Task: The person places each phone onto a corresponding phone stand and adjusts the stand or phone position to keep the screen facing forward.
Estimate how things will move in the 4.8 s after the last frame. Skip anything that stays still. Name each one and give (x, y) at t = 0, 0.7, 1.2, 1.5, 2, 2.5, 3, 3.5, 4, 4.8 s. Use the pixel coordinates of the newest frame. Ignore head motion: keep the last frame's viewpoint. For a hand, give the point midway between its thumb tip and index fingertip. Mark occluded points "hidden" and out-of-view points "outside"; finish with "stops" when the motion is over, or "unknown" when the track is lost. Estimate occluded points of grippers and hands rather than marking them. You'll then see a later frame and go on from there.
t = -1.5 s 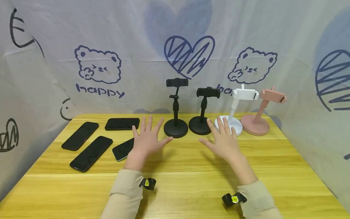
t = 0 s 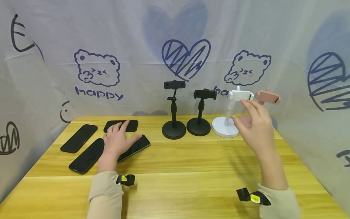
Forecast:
black phone with light blue-green edge: (132, 148) (132, 148) (131, 147) (132, 146) (132, 146) (133, 145) (133, 146) (133, 146) (134, 146) (138, 144)
left hand: (136, 126) (140, 134) (141, 138) (141, 139) (142, 139) (142, 139) (142, 140) (142, 140) (142, 140) (146, 139)
right hand: (233, 109) (251, 106) (258, 106) (262, 106) (261, 107) (262, 103) (268, 100) (266, 99) stops

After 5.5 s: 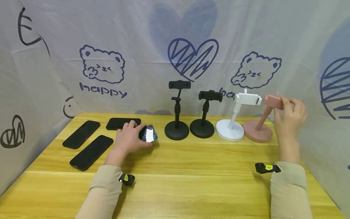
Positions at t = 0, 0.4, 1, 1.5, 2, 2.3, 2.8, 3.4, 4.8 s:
black phone with light blue-green edge: (141, 137) (142, 134) (142, 131) (147, 131) (156, 132) (159, 132) (166, 134) (167, 134) (173, 136)
pink phone stand: (264, 117) (265, 118) (267, 119) (266, 120) (268, 121) stops
left hand: (149, 133) (149, 130) (149, 127) (154, 128) (162, 130) (165, 130) (171, 132) (172, 133) (178, 135)

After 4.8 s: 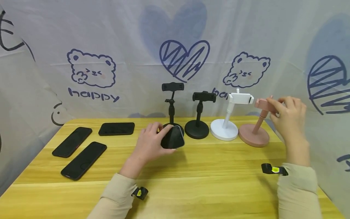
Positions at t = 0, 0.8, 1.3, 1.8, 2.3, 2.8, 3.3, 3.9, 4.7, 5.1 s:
black phone with light blue-green edge: (168, 139) (192, 132) (203, 127) (205, 125) (212, 121) (226, 117) (240, 112) (250, 108) (264, 109) (262, 106)
left hand: (173, 137) (196, 130) (207, 125) (208, 123) (215, 119) (227, 115) (240, 110) (251, 105) (263, 107) (263, 99)
right hand: (264, 106) (266, 106) (267, 105) (268, 106) (267, 106) (267, 106) (268, 106) (268, 106) (273, 111) (271, 108)

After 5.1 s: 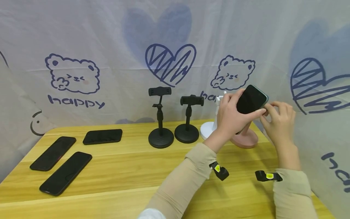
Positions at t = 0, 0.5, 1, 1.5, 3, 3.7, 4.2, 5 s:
black phone with light blue-green edge: (249, 108) (253, 106) (256, 109) (259, 110) (258, 113) stops
pink phone stand: (247, 128) (246, 134) (247, 136) (248, 137) (248, 142) stops
left hand: (249, 101) (254, 98) (257, 101) (259, 102) (257, 106) stops

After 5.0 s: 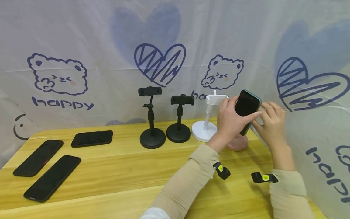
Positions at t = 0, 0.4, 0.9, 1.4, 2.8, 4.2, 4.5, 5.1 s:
pink phone stand: (238, 141) (239, 140) (239, 140) (239, 139) (238, 135) stops

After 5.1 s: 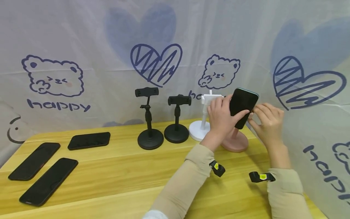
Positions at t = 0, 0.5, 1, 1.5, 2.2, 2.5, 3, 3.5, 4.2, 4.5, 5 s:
pink phone stand: (236, 132) (237, 132) (236, 130) (235, 127) stops
left hand: (235, 104) (232, 106) (230, 111) (224, 117) (205, 124) (194, 128) (174, 132) (157, 135) (129, 144) (120, 148) (105, 151)
right hand: (247, 111) (248, 111) (249, 109) (249, 108) (248, 106) (248, 107) (250, 108) (252, 110) (247, 106) (241, 107) (230, 106)

